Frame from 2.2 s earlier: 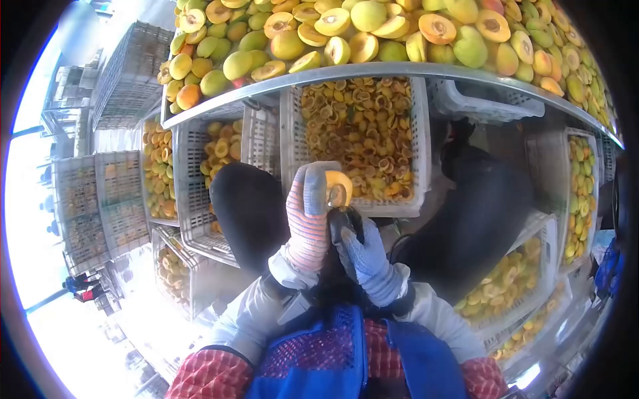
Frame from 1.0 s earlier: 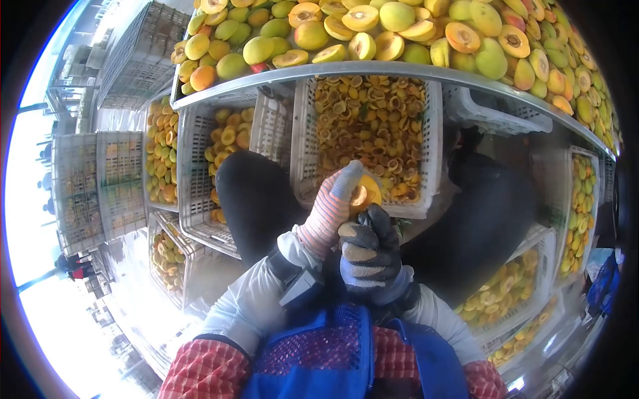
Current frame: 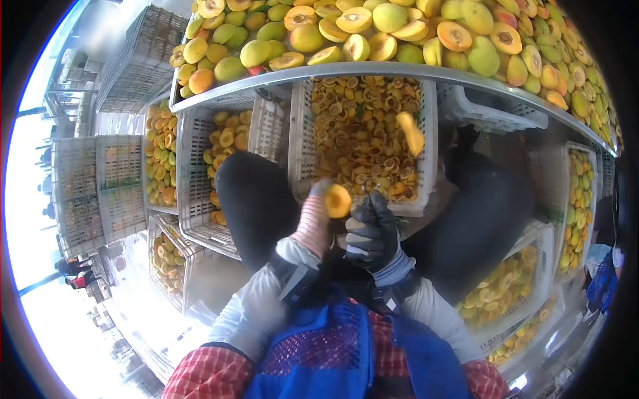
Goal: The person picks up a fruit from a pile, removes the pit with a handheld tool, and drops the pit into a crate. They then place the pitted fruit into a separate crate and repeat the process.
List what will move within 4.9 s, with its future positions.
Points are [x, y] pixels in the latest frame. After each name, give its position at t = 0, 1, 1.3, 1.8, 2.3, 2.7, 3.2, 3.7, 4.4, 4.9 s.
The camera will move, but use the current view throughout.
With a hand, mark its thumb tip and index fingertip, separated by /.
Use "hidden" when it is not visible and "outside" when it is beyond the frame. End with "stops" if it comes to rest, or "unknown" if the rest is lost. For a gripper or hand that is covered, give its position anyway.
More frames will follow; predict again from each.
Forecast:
metal pitting tool with dark handle: [368, 199] [364, 167] [347, 189] [376, 171] [348, 204] [348, 209] [352, 211] [348, 214] [342, 190] [368, 164]
yellow-green peach half: [256, 53] [319, 123] [348, 161] [337, 186] [349, 181] [352, 187] [352, 193] [351, 195] hidden hidden
yellow peach half: [287, 61] [287, 61] [287, 61] [287, 61] [287, 61] [287, 61] [287, 61] [287, 61] [287, 61] [299, 59]
left hand: [327, 185]/[347, 195] [315, 110]/[320, 104] [336, 141]/[345, 138] [345, 165]/[345, 161] [331, 160]/[344, 161] [351, 164]/[354, 172] [356, 177]/[354, 172] [337, 172]/[358, 181] [241, 102]/[230, 99] [314, 53]/[301, 45]
right hand: [378, 194]/[365, 212] [370, 185]/[354, 178] [347, 209]/[350, 184] [358, 199]/[369, 172] [342, 222]/[354, 198] [345, 229]/[351, 205] [360, 213]/[345, 240] [355, 209]/[352, 242] [353, 191]/[342, 219] [370, 172]/[353, 189]

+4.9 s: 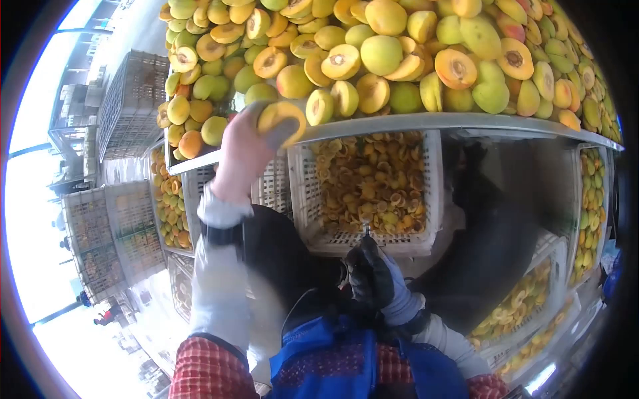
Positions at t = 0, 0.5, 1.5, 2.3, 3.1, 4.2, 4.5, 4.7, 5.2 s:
metal pitting tool with dark handle: [366, 232] [351, 259] [354, 278] [350, 281] [355, 292] [367, 254] [378, 237] [385, 228] [353, 260]
yellow peach half: [282, 124] [349, 239] [349, 258] [348, 268] [356, 269] hidden hidden hidden hidden
green-skinned peach half: [261, 95] [261, 95] [261, 95] [261, 95] [261, 95] [261, 95] [262, 91] [260, 105] [346, 242]
left hand: [294, 122]/[280, 108] [324, 233]/[337, 221] [332, 261]/[335, 247] [349, 259]/[357, 252] [341, 250]/[370, 268] [206, 203]/[193, 198] [276, 98]/[248, 85] [268, 112]/[258, 98] [333, 239]/[351, 227]
right hand: [369, 241]/[353, 259] [345, 280]/[354, 256] [350, 295]/[356, 269] [351, 297]/[346, 277] [366, 282]/[365, 314] [371, 253]/[361, 278] [381, 242]/[363, 262] [383, 239]/[364, 248] [350, 278]/[352, 257]

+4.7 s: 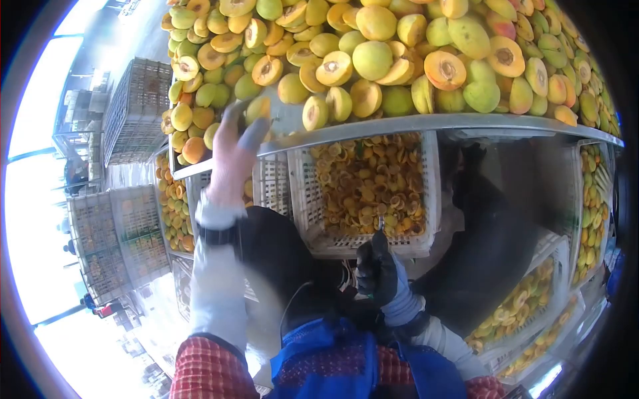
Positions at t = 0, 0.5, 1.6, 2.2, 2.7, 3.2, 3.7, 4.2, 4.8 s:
metal pitting tool with dark handle: [380, 229] [348, 260] [358, 289] [371, 240] [374, 227] [352, 262] [350, 282] [347, 281] [355, 293]
green-skinned peach half: [258, 112] [340, 243] [352, 261] hidden hidden hidden hidden hidden hidden
green-skinned peach half: [248, 87] [248, 87] [248, 87] [248, 87] [287, 166] [340, 246] [348, 264] [344, 262] [356, 268]
peach pit: hidden [344, 249] [360, 273] hidden hidden hidden hidden hidden hidden
left hand: [265, 119]/[256, 106] [326, 238]/[345, 228] [337, 244]/[362, 249] [237, 103]/[223, 88] [265, 147]/[280, 136] [338, 248]/[344, 228] [352, 256]/[359, 256] [345, 256]/[352, 248] [343, 252]/[367, 263]
right hand: [379, 240]/[360, 248] [345, 277]/[348, 257] [376, 279]/[372, 316] [373, 243]/[356, 262] [381, 241]/[364, 251] [344, 281]/[342, 265] [346, 297]/[341, 284] [351, 292]/[345, 283] [367, 284]/[361, 314]

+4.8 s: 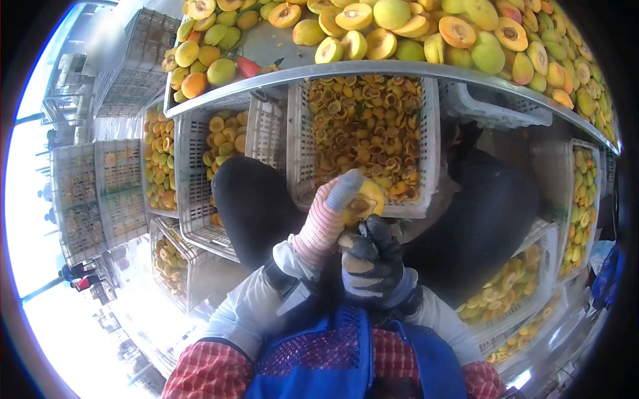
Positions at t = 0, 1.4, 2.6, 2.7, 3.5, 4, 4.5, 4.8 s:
metal pitting tool with dark handle: [362, 225] [379, 179] [387, 171] [388, 173] [356, 200] [342, 213] [328, 225] [342, 229]
yellow-green peach half: hidden hidden hidden hidden [354, 172] [324, 192] [303, 210] [323, 212]
peach pit: hidden hidden hidden hidden [359, 180] [339, 196] [321, 211] [334, 216]
left hand: [354, 172]/[374, 195] [221, 74]/[201, 77] [262, 50]/[244, 33] [262, 44]/[245, 22] [347, 160]/[356, 154] [327, 183]/[334, 171] [292, 197]/[309, 188] [305, 194]/[331, 188]
right hand: [375, 218]/[370, 251] [379, 183]/[365, 204] [387, 175]/[372, 198] [389, 177]/[374, 199] [349, 223]/[350, 198] [365, 230]/[370, 205] [324, 251]/[337, 213] [332, 256]/[349, 215]

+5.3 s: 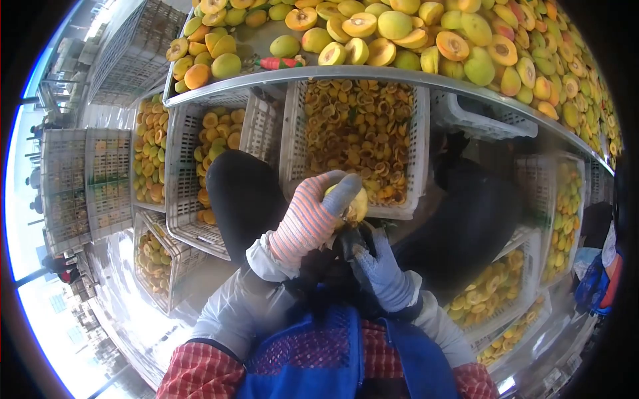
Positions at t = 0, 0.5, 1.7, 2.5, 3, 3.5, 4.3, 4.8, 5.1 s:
metal pitting tool with dark handle: [349, 226] [348, 228] [358, 201] [369, 161] [368, 169] [376, 170] [342, 204] [343, 209] [351, 208]
pale yellow peach half: [332, 55] [332, 55] [332, 55] [337, 143] [357, 162] [357, 199] [337, 183] [339, 187] [346, 184]
peach pit: hidden hidden [359, 185] [399, 147] hidden hidden hidden hidden hidden
left hand: [356, 182]/[360, 189] [354, 187]/[358, 198] [205, 137]/[189, 129] [336, 162]/[347, 132] [353, 178]/[351, 158] [369, 216]/[370, 177] [317, 179]/[326, 169] [324, 180]/[327, 173] [335, 178]/[331, 168]
right hand: [348, 248]/[346, 221] [353, 241]/[338, 246] [366, 198]/[354, 216] [380, 173]/[357, 185] [369, 188]/[352, 184] [377, 187]/[352, 193] [339, 225]/[351, 198] [336, 228]/[349, 199] [341, 229]/[359, 196]

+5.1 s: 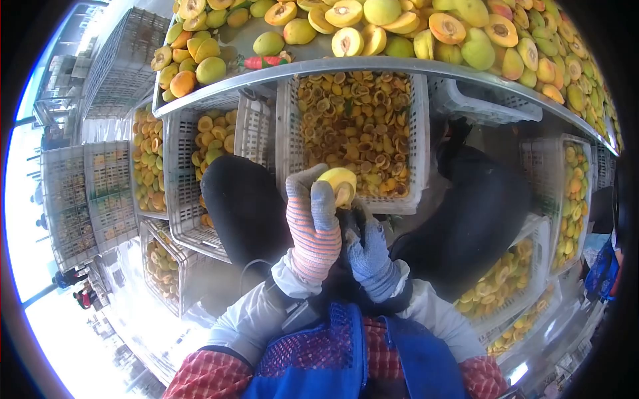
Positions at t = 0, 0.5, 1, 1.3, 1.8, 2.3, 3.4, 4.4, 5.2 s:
metal pitting tool with dark handle: [346, 210] [346, 218] [345, 211] [348, 224] [346, 199] [368, 166] [341, 206] [342, 180] [353, 175]
pale yellow peach half: [337, 188] [341, 195] [340, 191] [345, 199] hidden hidden hidden hidden hidden
green-skinned peach half: [269, 44] [269, 44] [269, 44] [269, 44] [269, 44] [264, 30] [343, 182] hidden hidden
yellow peach half with blush: [299, 31] [299, 31] [299, 31] [299, 31] [299, 31] [299, 31] [299, 31] [299, 31] [350, 147]
peach pit: [342, 194] [343, 198] [344, 203] [345, 206] [345, 182] [365, 156] hidden hidden hidden
left hand: [323, 184]/[321, 172] [324, 182]/[332, 180] [349, 179]/[357, 180] [331, 171]/[360, 182] [181, 139]/[171, 137] [280, 41]/[256, 20] [330, 158]/[348, 161] [236, 84]/[222, 71] [340, 126]/[353, 119]
right hand: [337, 233]/[355, 197] [338, 238]/[342, 209] [354, 216]/[333, 244] [364, 211]/[354, 245] [357, 191]/[343, 216] [372, 173]/[349, 189] [336, 227]/[333, 210] [352, 185]/[336, 210] [355, 191]/[346, 177]

